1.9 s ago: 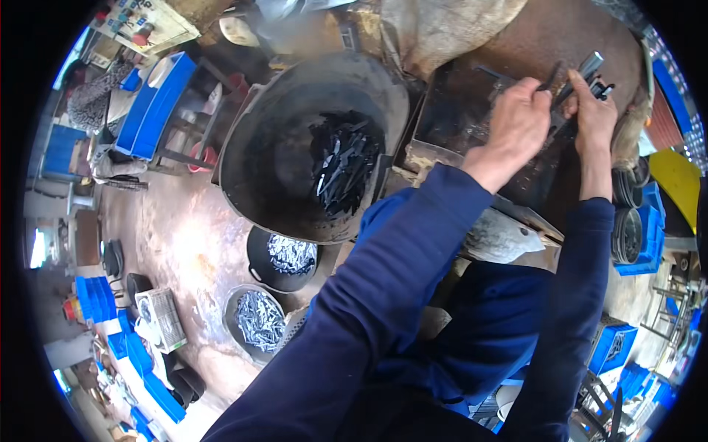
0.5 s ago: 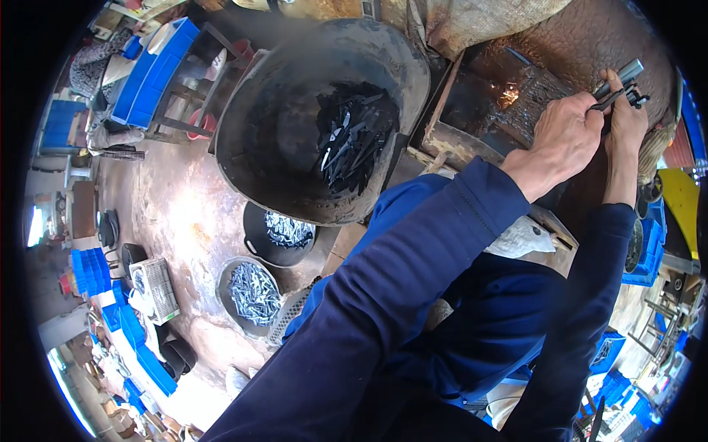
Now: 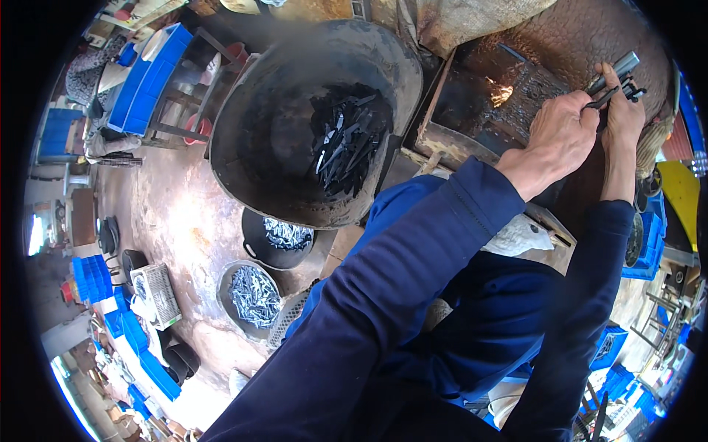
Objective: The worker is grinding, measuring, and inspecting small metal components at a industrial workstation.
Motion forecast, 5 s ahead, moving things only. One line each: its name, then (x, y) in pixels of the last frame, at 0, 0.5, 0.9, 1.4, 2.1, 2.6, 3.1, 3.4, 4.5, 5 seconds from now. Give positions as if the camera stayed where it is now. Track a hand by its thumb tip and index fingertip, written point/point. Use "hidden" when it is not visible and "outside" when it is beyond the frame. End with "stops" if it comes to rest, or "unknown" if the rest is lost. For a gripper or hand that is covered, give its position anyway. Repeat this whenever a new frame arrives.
steel lever handle of the grinding jig: (618, 69) (622, 78) (626, 86) (628, 77) (637, 77) (612, 66) (437, 16) (428, 24) (387, 202) (365, 229)
bunch of black plier halves: (631, 91) (635, 100) (639, 109) (639, 101) (649, 101) (621, 90) (440, 53) (432, 60) (401, 195) (418, 186)
single black plier half: (598, 102) (608, 111) (613, 115) (614, 109) (627, 112) (584, 85) (333, 33) (334, 46) (334, 85) (333, 119)
left hand: (591, 112)/(592, 114) (599, 122)/(595, 123) (603, 128)/(603, 124) (606, 119)/(606, 118) (620, 120)/(616, 114) (573, 96)/(569, 99) (339, 56)/(346, 59) (338, 66)/(347, 69) (339, 94)/(342, 99) (329, 127)/(328, 125)
right hand: (606, 65)/(601, 66) (611, 71)/(605, 71) (616, 78)/(608, 76) (618, 70)/(610, 70) (623, 71)/(618, 69) (590, 62)/(584, 61) (419, 24)/(419, 30) (410, 33)/(413, 37) (378, 207)/(377, 180) (394, 198)/(393, 186)

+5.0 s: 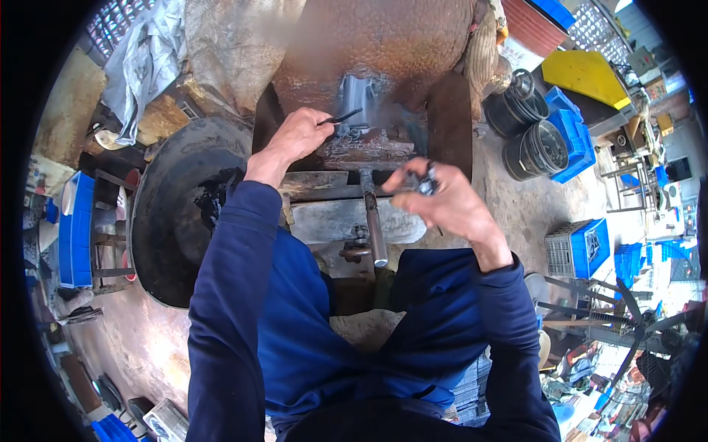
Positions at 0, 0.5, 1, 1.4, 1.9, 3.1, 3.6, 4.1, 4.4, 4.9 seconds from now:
bunch of black plier halves: (423, 186) (427, 157) (419, 152) (421, 161) (418, 161) (413, 156) (393, 169) (408, 154) (414, 158) (422, 162)
single black plier half: (338, 118) (361, 97) (337, 86) (332, 124) (333, 130) hidden hidden hidden hidden hidden
serrated steel plier half: (354, 129) (381, 104) (388, 117) (392, 127) (391, 125) (380, 117) (345, 88) (376, 76) (383, 77) (398, 77)
serrated steel plier half: hidden hidden hidden hidden hidden (421, 114) (367, 125) (359, 72) (368, 73) (381, 73)
left hand: (334, 126)/(333, 124) (365, 107)/(369, 116) (339, 99)/(344, 105) (316, 128)/(321, 127) (316, 132)/(326, 126) (366, 135)/(381, 126) (363, 104)/(365, 109) (337, 79)/(359, 86) (347, 78)/(361, 85) (366, 86)/(377, 91)
right hand: (398, 197)/(398, 186) (415, 113)/(413, 114) (407, 109)/(410, 111) (411, 114)/(407, 116) (413, 113)/(405, 115) (400, 116)/(399, 111) (385, 119)/(372, 123) (391, 120)/(380, 124) (395, 126)/(384, 132) (400, 128)/(391, 136)

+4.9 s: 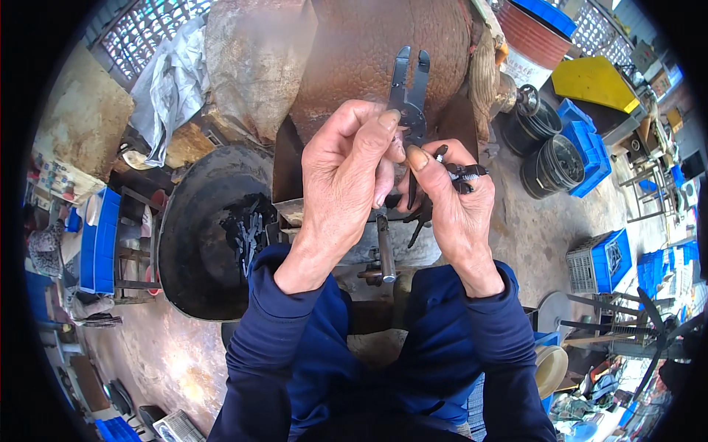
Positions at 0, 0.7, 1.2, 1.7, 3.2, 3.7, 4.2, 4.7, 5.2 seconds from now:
bunch of black plier halves: (438, 186) (443, 195) (445, 216) (443, 216) (428, 183) (425, 184) (430, 204) (433, 182) (436, 166)
serrated steel plier half: (412, 108) (406, 111) (392, 116) (392, 117) (397, 114) (395, 114) (384, 120) (385, 115) (368, 110)
serrated steel plier half: (398, 104) (392, 107) (379, 110) (380, 111) (385, 109) (383, 110) (370, 115) (378, 121) (350, 112)
left hand: (383, 118)/(394, 122) (374, 115)/(383, 123) (361, 122)/(380, 119) (361, 120)/(386, 119) (370, 118)/(379, 138) (369, 121)/(381, 136) (355, 126)/(367, 126) (387, 126)/(391, 128) (366, 130)/(368, 127)
right hand: (416, 155)/(410, 161) (401, 173)/(404, 174) (391, 197)/(400, 188) (390, 198)/(399, 187) (399, 162)/(393, 170) (396, 163)/(392, 172) (387, 182)/(390, 178) (402, 170)/(408, 157) (416, 133)/(417, 135)

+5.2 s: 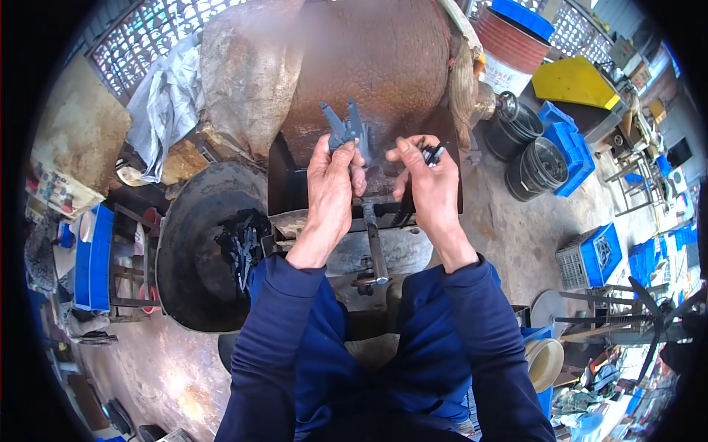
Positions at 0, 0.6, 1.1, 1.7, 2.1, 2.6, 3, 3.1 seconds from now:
bunch of black plier halves: (418, 175) (393, 148) (442, 176) (535, 287) (548, 333) (541, 345) (564, 349) (564, 357)
left hand: (353, 145)/(355, 142) (383, 169)/(383, 148) (419, 204)/(426, 180) (505, 299)/(508, 295) (533, 346)/(524, 343) (537, 359)/(533, 356) (555, 367)/(554, 363) (557, 370)/(556, 367)
right hand: (399, 145)/(400, 147) (404, 134)/(407, 130) (477, 148)/(472, 160) (567, 273)/(557, 271) (585, 316)/(579, 297) (583, 329)/(588, 306) (532, 381)/(530, 366) (534, 385)/(531, 375)

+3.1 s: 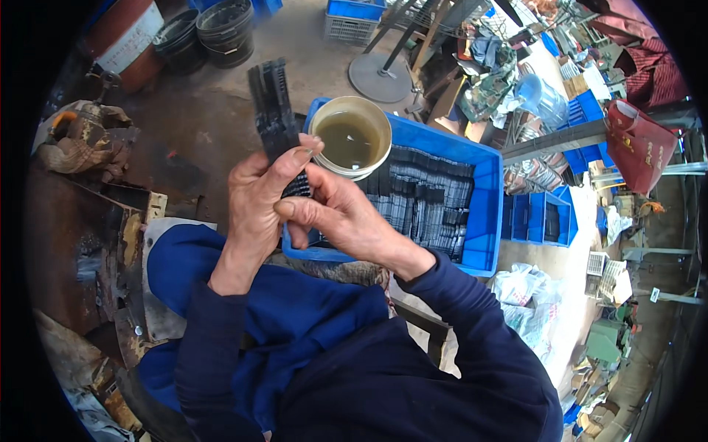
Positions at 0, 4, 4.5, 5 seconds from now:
steel lever handle of the grinding jig: hidden hidden (55, 278) (53, 262)
bunch of black plier halves: (280, 130) (329, 232) hidden hidden
right hand: (285, 205)/(278, 198) (361, 233)/(356, 230) (58, 267)/(54, 256) (53, 272)/(52, 258)

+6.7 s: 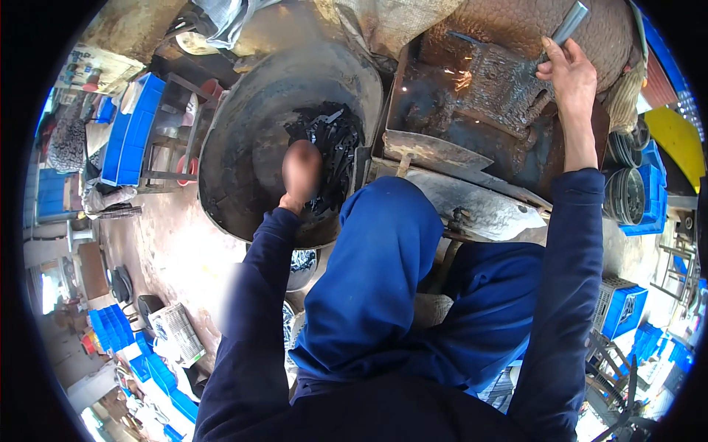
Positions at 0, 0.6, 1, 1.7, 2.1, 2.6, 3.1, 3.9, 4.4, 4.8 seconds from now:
steel lever handle of the grinding jig: (564, 31) (565, 27) (561, 24) (563, 22) (569, 24) (571, 36) (500, 229) stops
single black plier half: hidden hidden hidden hidden hidden hidden hidden (553, 95) (549, 115) (557, 137)
pair of dark plier halves: hidden (301, 138) (318, 118) (538, 0) (564, 59) (545, 35) (504, 60) (533, 79) (507, 62) (484, 96)
left hand: (313, 156)/(306, 150) (296, 135)/(296, 133) (312, 130)/(330, 126) (558, 38)/(547, 39) (564, 74)/(557, 73) (533, 48)/(531, 55) (509, 76)/(489, 82) (540, 97)/(528, 106) (508, 77)/(501, 90) (471, 98)/(467, 104)
right hand: (543, 37)/(547, 40) (543, 36)/(548, 38) (541, 34)/(543, 40) (545, 42)/(546, 43) (564, 46)/(556, 35) (547, 50)/(546, 50) (512, 219)/(500, 199) (563, 110)/(554, 94) (567, 113)/(562, 103) (576, 128)/(568, 119)

